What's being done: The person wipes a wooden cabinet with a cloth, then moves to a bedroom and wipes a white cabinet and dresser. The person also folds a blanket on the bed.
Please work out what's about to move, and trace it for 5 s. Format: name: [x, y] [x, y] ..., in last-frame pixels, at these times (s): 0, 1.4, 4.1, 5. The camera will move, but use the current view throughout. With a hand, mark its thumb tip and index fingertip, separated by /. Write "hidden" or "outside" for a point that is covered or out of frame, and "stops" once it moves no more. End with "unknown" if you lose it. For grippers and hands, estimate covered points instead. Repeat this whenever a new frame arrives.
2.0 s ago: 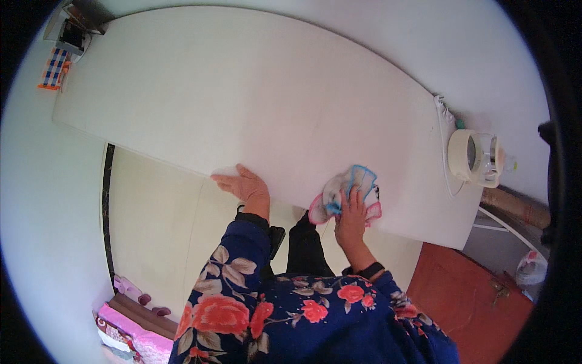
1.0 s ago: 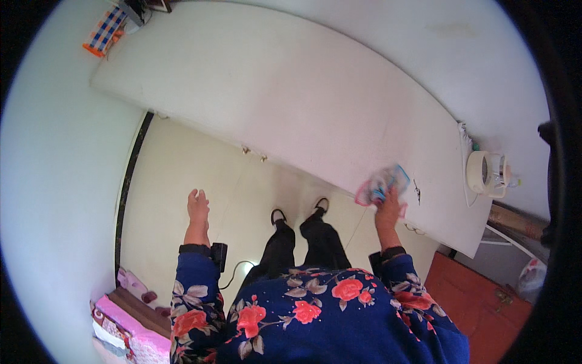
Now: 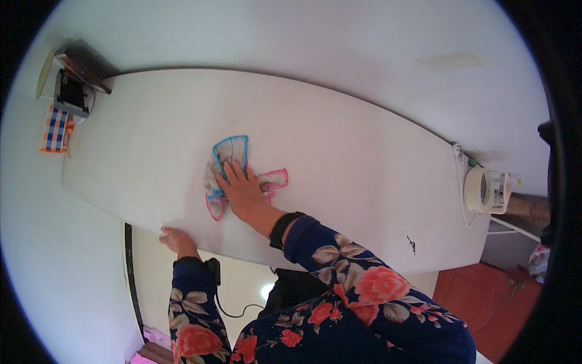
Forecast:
cloth with blue and pink edges: [232, 173] [252, 94] [213, 224] [293, 103]
left hand: [179, 229]/[165, 229] [176, 233]/[175, 242] [133, 206]/[131, 214] [140, 211]/[135, 221]
right hand: [231, 192]/[220, 172] [244, 107]/[248, 87] [212, 245]/[206, 223] [282, 110]/[294, 94]

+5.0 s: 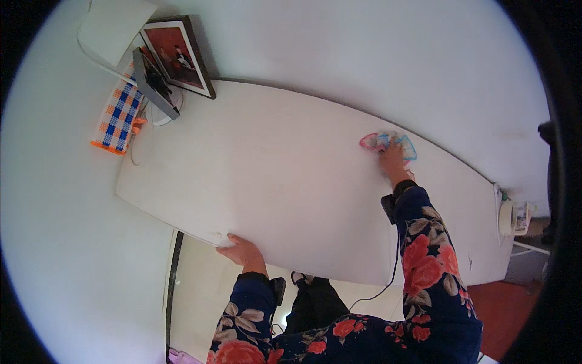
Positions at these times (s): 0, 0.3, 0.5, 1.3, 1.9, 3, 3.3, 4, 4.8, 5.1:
cloth with blue and pink edges: [389, 146] [337, 120] [283, 110] [313, 232] [219, 226] [149, 214] [191, 241] [242, 169] [319, 138] [263, 228]
left hand: [229, 233]/[216, 243] [233, 239]/[220, 246] [235, 239]/[221, 251] [246, 240]/[227, 250] [226, 358]/[227, 356] [263, 354]/[261, 351] [227, 332]/[224, 327] [178, 227]/[173, 236] [183, 231]/[174, 238] [190, 228]/[176, 229]
right hand: [380, 151]/[389, 138] [328, 128]/[332, 110] [278, 123]/[277, 103] [313, 250]/[301, 230] [223, 241]/[209, 225] [149, 232]/[135, 217] [193, 261]/[175, 246] [243, 187]/[230, 168] [311, 151]/[314, 134] [259, 243]/[253, 222]

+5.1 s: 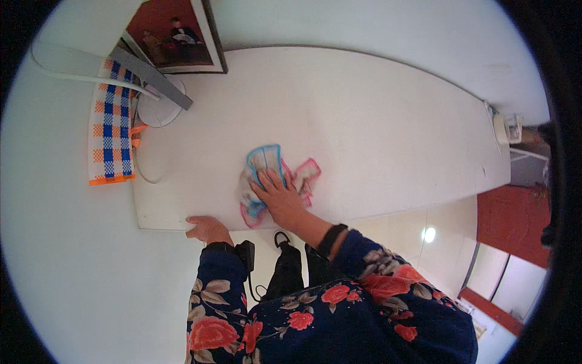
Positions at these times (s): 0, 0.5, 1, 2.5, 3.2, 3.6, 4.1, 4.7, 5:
cloth with blue and pink edges: [269, 182] [371, 176] [333, 186] [385, 183] [346, 182] [364, 174] [351, 179] [272, 177] [210, 203]
left hand: [202, 214]/[189, 222] [200, 219]/[189, 211] [197, 217]/[184, 213] [202, 221]/[188, 213] [202, 215]/[189, 212] [199, 219]/[188, 209] [199, 208]/[190, 213] [199, 212]/[194, 221] [245, 278]/[237, 274]
right hand: [271, 198]/[257, 180] [357, 188]/[368, 172] [327, 206]/[326, 185] [370, 189]/[377, 176] [350, 182]/[349, 172] [387, 169]/[374, 154] [336, 203]/[337, 188] [274, 196]/[266, 179] [223, 219]/[210, 208]

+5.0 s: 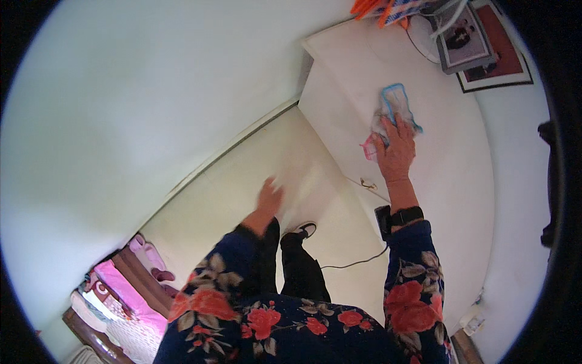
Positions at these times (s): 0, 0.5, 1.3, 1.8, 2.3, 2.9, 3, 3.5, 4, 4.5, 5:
cloth with blue and pink edges: [393, 120] [389, 124] [368, 103] [341, 67] [338, 81] [371, 154] [377, 152] [370, 141] [358, 160] [338, 151] [316, 121]
left hand: [281, 193]/[275, 181] [236, 258]/[234, 258] [286, 253]/[285, 252] [293, 227]/[292, 224] [315, 233]/[313, 229] [324, 235]/[320, 229] [323, 235]/[319, 229] [323, 235]/[319, 228] [323, 237]/[319, 231] [314, 243]/[309, 236] [283, 238]/[277, 230]
right hand: [379, 139]/[387, 122] [376, 152]/[378, 132] [374, 132]/[366, 115] [351, 86]/[342, 74] [344, 99]/[336, 90] [377, 171]/[367, 160] [383, 171]/[373, 159] [378, 159]/[368, 149] [362, 180]/[357, 166] [340, 164]/[336, 154] [318, 135]/[317, 126]

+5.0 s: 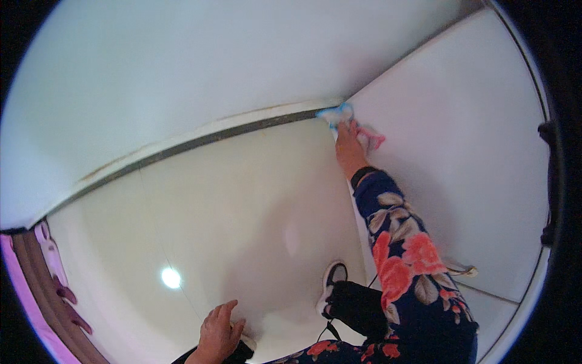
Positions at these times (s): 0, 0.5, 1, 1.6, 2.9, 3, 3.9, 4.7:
cloth with blue and pink edges: [347, 126] [353, 126] [431, 93] [386, 219] [506, 283] [498, 279] [367, 273] [488, 304]
left hand: [243, 322]/[233, 302] [240, 267]/[235, 247] [285, 263]/[285, 242] [286, 265]/[287, 247] [322, 294]/[328, 278] [311, 293]/[316, 277] [299, 324]/[305, 305] [311, 322]/[316, 305]
right hand: [343, 148]/[344, 134] [350, 146]/[350, 127] [411, 114]/[416, 90] [383, 236]/[382, 220] [490, 288]/[501, 271] [484, 282]/[495, 266] [362, 282]/[363, 272] [474, 304]/[488, 299]

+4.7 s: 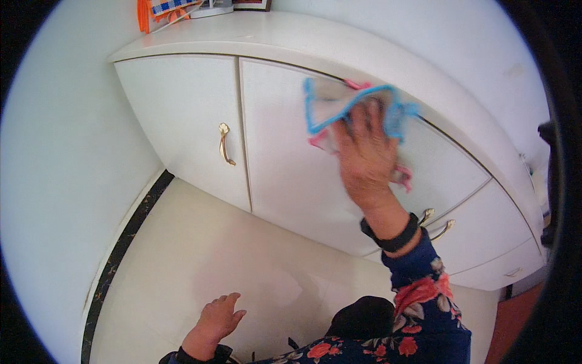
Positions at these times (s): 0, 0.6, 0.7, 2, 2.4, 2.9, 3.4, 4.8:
cloth with blue and pink edges: [356, 118] [471, 182] [470, 185] [361, 263] [377, 297] [396, 260] [381, 244] [479, 216]
left hand: [243, 312]/[236, 295] [243, 317]/[237, 299] [242, 317]/[237, 299] [235, 317]/[230, 300] [232, 315]/[230, 300] [243, 132]/[243, 96] [348, 28]/[344, 5] [334, 47]/[326, 50]
right hand: [344, 143]/[339, 117] [445, 192]/[458, 170] [443, 192]/[456, 171] [360, 272]/[354, 266] [382, 289]/[383, 280] [416, 255]/[413, 250] [399, 244]/[400, 244] [469, 208]/[486, 205]

